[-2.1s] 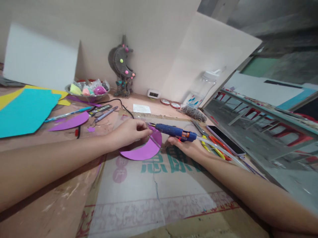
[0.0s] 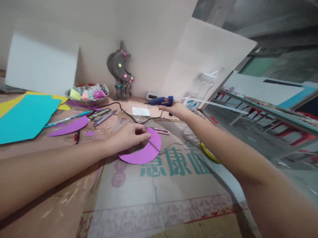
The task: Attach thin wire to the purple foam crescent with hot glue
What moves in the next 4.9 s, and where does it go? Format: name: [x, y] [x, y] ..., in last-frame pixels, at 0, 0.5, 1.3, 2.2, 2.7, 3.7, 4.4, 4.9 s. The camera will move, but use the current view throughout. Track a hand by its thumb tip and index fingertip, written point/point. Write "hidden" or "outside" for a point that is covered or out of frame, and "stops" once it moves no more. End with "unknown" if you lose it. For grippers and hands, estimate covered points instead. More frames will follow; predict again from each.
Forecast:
blue hot glue gun: [163, 102] [153, 105] stops
left hand: [152, 136]/[145, 142] [151, 135]/[145, 142] [151, 135]/[146, 141] [149, 135]/[144, 142] [153, 135]/[145, 142] [153, 141]/[148, 145] [153, 144]/[149, 148] [153, 137]/[148, 144]
right hand: [159, 107]/[161, 108] [157, 111]/[160, 113] [154, 133]/[157, 139] [155, 142]/[149, 127] [160, 128]/[160, 130] [154, 135]/[149, 129] [154, 132]/[154, 132] [152, 136]/[155, 139]

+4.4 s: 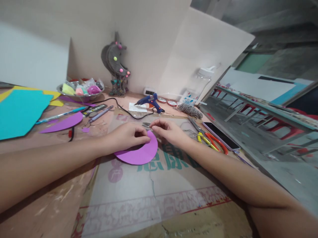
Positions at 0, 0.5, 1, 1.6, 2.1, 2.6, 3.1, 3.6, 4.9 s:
purple foam crescent: [143, 154] [144, 155] [144, 155] [143, 157] [143, 156] [143, 155] [149, 149] [133, 140] [133, 148]
thin gray wire strand: hidden hidden hidden hidden hidden hidden hidden [154, 140] [161, 130]
pink utility knife: [147, 125] [147, 125] [147, 125] [147, 125] [147, 125] [147, 125] [147, 125] hidden [172, 107]
left hand: [150, 139]/[146, 144] [150, 132]/[145, 140] [148, 127]/[146, 130] [148, 129]/[147, 133] [149, 129]/[147, 132] [149, 127]/[146, 130] [151, 129]/[146, 134] [150, 126]/[146, 132] [149, 135]/[144, 139]
right hand: [151, 127]/[151, 128] [149, 131]/[152, 134] [149, 132]/[152, 134] [151, 127]/[153, 130] [151, 128]/[152, 127] [149, 132]/[151, 137] [157, 122]/[159, 129] [149, 129]/[152, 133] [173, 108]/[167, 110]

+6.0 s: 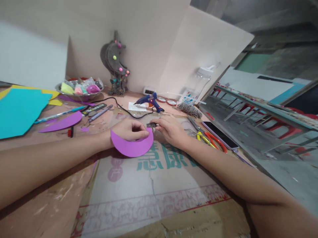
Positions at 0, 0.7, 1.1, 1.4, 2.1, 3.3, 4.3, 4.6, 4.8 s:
pink utility knife: [155, 125] [157, 120] [155, 119] [149, 120] stops
right hand: [155, 127]/[151, 124] [158, 124]/[152, 118] [158, 122]/[153, 112] [155, 123]/[152, 123] [152, 126]/[148, 122] [151, 126]/[149, 126] stops

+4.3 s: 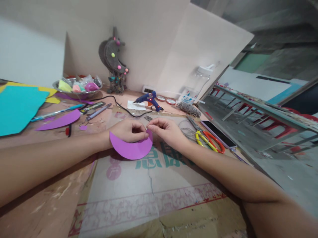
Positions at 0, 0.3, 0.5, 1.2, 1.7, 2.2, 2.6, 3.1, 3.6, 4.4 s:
thin gray wire strand: hidden hidden hidden [155, 130] hidden hidden hidden hidden [155, 140] hidden
left hand: [148, 136]/[145, 139] [148, 136]/[145, 139] [147, 136]/[145, 139] [148, 135]/[144, 139] [148, 136]/[144, 139] [147, 136]/[144, 139] [149, 135]/[144, 138] [150, 128]/[147, 131] [147, 126]/[147, 128] [147, 127]/[146, 131]
right hand: [148, 127]/[147, 128] [148, 127]/[147, 128] [149, 125]/[146, 126] [153, 119]/[156, 123] [147, 128]/[145, 128] [148, 127]/[149, 130] [151, 122]/[148, 126] [148, 126]/[151, 131] [146, 129]/[149, 134] [148, 125]/[150, 133]

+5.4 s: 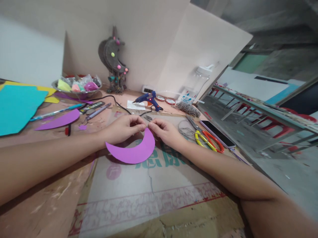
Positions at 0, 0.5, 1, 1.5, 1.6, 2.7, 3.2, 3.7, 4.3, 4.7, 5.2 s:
left hand: [147, 127]/[145, 130] [147, 126]/[145, 129] [145, 123]/[144, 126] [145, 125]/[146, 126] [146, 125]/[146, 126] [145, 121]/[141, 124] [141, 114]/[137, 126] [144, 116]/[138, 123] [145, 117]/[139, 125] [145, 119]/[145, 122] [147, 123]/[143, 127]
right hand: [148, 124]/[151, 131] [156, 117]/[158, 119] [146, 127]/[149, 132] stops

